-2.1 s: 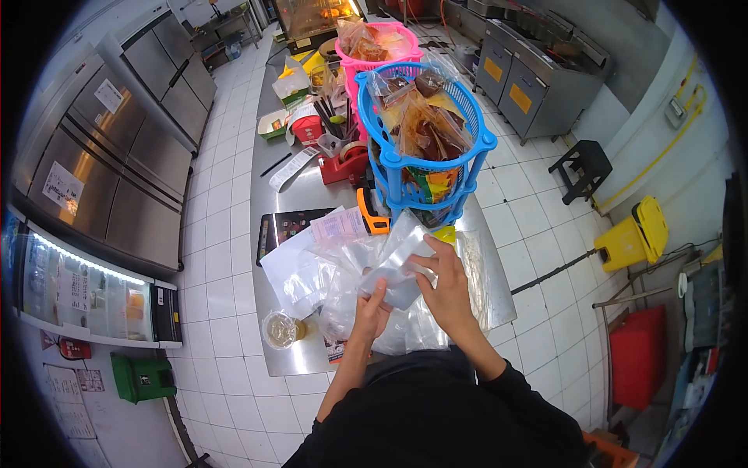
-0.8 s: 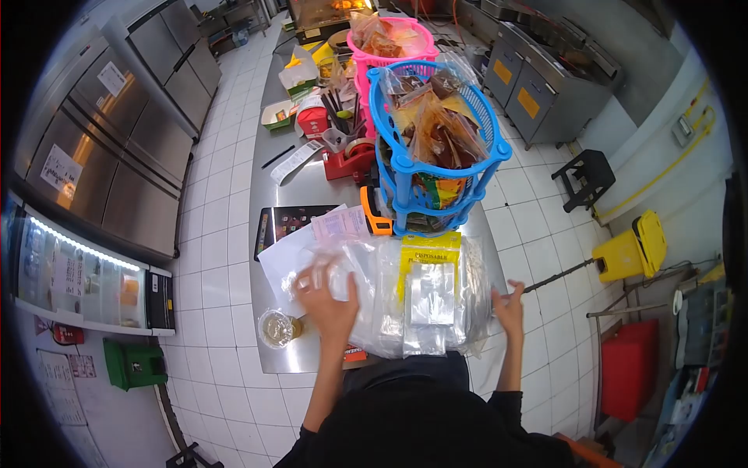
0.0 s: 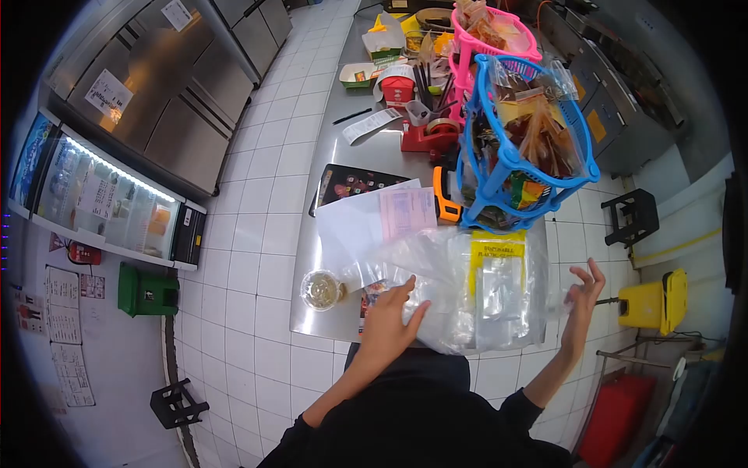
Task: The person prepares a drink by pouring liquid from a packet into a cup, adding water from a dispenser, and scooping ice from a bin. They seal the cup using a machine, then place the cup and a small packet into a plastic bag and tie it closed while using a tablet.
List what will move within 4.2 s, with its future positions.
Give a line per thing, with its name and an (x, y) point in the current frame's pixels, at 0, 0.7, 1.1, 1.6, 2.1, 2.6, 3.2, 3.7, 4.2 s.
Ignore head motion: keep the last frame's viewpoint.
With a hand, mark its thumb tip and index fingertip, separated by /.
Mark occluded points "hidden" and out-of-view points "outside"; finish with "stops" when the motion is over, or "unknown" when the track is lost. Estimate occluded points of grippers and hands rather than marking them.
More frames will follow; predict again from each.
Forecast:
single clear plastic bag: (559, 311) (189, 326) (198, 289) (246, 243) (381, 205) (377, 192) (420, 229) (489, 284) (423, 214)
white and pink papers: (372, 226) (372, 226) (372, 226) (372, 226) (375, 227) (371, 213) (428, 260) (484, 299) (466, 278)
stack of red and black flyers: (374, 304) (374, 304) (374, 304) (379, 310) (369, 315) (368, 319) (348, 388) (488, 362) (495, 296)
left hand: (425, 306)/(414, 277) (191, 326)/(195, 322) (181, 293)/(185, 295) (248, 215)/(254, 225) (386, 200)/(387, 187) (387, 176)/(394, 173) (451, 209)/(464, 210) (490, 263)/(499, 252) (435, 208)/(431, 211)
right hand: (565, 288)/(591, 263) (188, 320)/(171, 285) (221, 292)/(219, 266) (359, 318)/(406, 325) (347, 319)/(388, 327) (344, 317)/(378, 338) (320, 371)/(347, 414) (454, 327)/(484, 389) (468, 277)/(498, 314)

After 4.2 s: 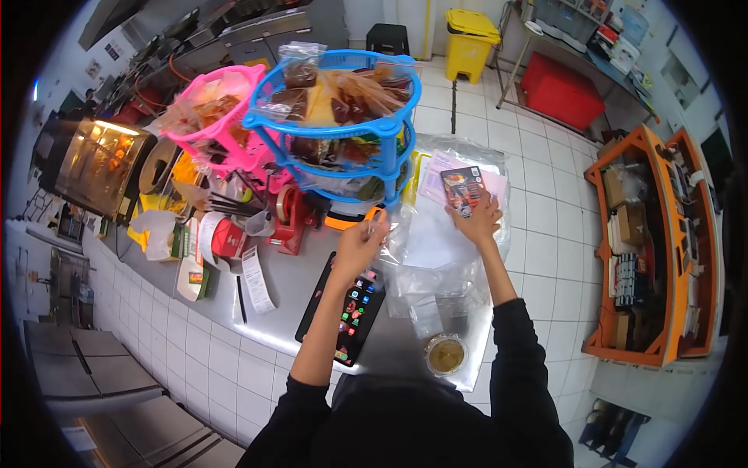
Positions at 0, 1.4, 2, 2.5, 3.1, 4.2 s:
single clear plastic bag: (392, 242) (261, 334) (267, 348) (269, 346) (287, 357) (285, 337)
left hand: (391, 228)/(387, 234) (256, 360)/(241, 348) (263, 362)/(262, 352) (261, 347)/(257, 342) (268, 357)/(270, 349) (273, 332)/(263, 331)
right hand: (446, 212)/(483, 190) (276, 355)/(290, 338) (266, 358)/(274, 340) (286, 353)/(293, 344) (303, 352)/(315, 340) (301, 351)/(307, 338)

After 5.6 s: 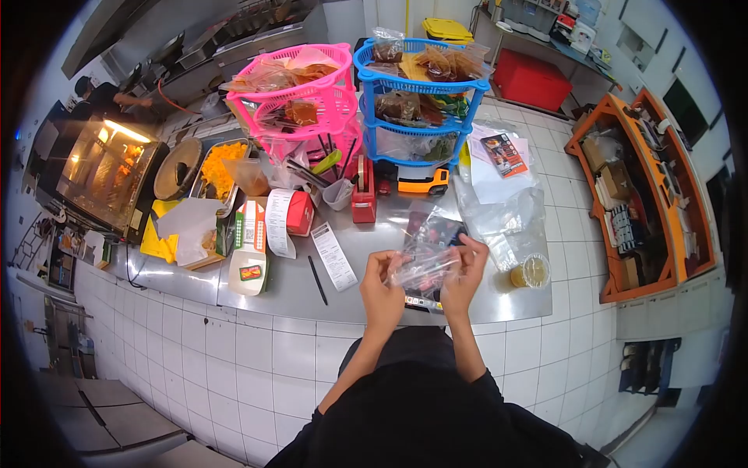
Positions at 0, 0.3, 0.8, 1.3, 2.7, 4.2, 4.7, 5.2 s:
single clear plastic bag: (425, 254) (423, 250) (436, 261) (430, 244) (431, 222) (509, 272) (518, 279) (536, 271)
sealed plastic cup of yellowish drink: (528, 274) (528, 274) (528, 274) (528, 274) (528, 274) (550, 275) (536, 271) (534, 275)
left hand: (398, 263)/(395, 256) (406, 265)/(397, 249) (402, 261)/(403, 262) (416, 239)/(411, 243) (409, 231)/(399, 236) (505, 267)/(498, 257) (511, 272)/(506, 275) (537, 271)/(542, 257)
right hand: (452, 255)/(463, 239) (439, 267)/(458, 240) (449, 260)/(458, 239) (445, 238)/(462, 221) (437, 236)/(453, 201) (562, 268)/(573, 250) (537, 268)/(562, 246) (536, 285)/(551, 246)

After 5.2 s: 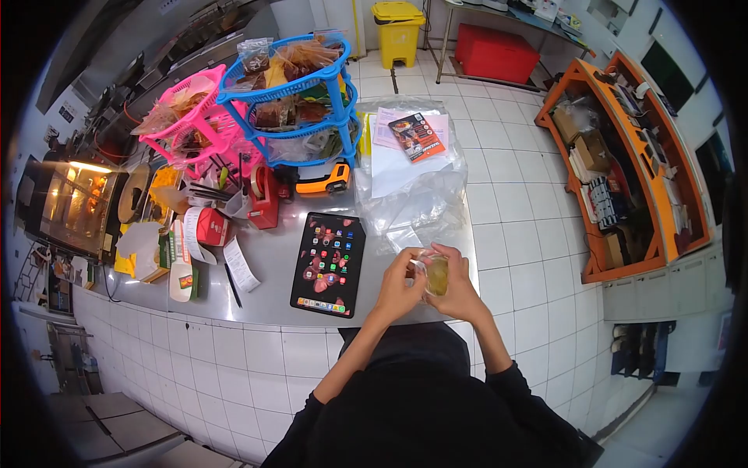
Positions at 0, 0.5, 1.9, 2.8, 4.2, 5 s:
single clear plastic bag: (423, 274) (425, 289) (413, 305) (431, 298) (407, 276) (433, 285)
sealed plastic cup of yellowish drink: (436, 275) (432, 291) (421, 302) (440, 301) (410, 276) (439, 284)
left hand: (423, 274)/(429, 256) (462, 303)/(472, 280) (338, 302)/(326, 281) (430, 308)/(422, 281) (461, 301)/(463, 296) (397, 271)/(395, 268)
right hand: (428, 289)/(443, 243) (450, 291)/(458, 249) (412, 310)/(429, 272) (444, 301)/(453, 269) (404, 301)/(421, 253) (473, 285)/(451, 248)

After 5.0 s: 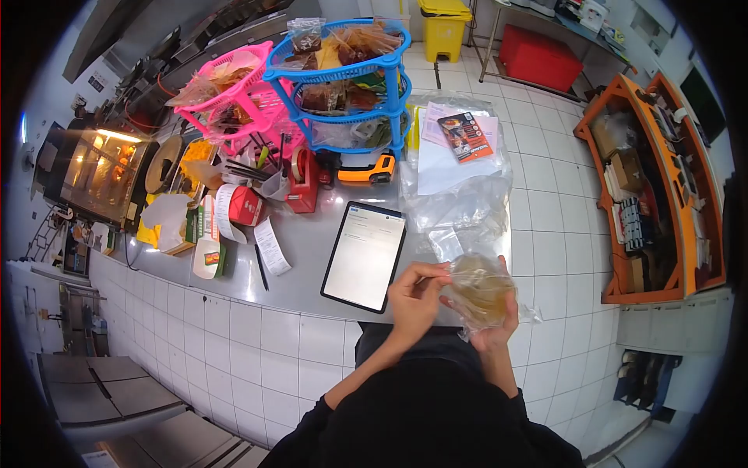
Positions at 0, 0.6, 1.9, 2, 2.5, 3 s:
single clear plastic bag: (480, 295) (488, 291) (446, 273) (445, 269) (451, 283) (450, 280)
sealed plastic cup of yellowish drink: (480, 292) (486, 291) (445, 273) stops
left hand: (444, 275)/(442, 272) (460, 262)/(482, 246) (422, 271)/(451, 272) (412, 280)/(426, 285) (430, 281)/(415, 280) (440, 309)/(430, 243)
right hand: (517, 299)/(497, 257) (520, 287)/(507, 252) (457, 298)/(472, 255) (463, 302)/(476, 263) (497, 299)/(506, 274) (488, 289)/(505, 237)

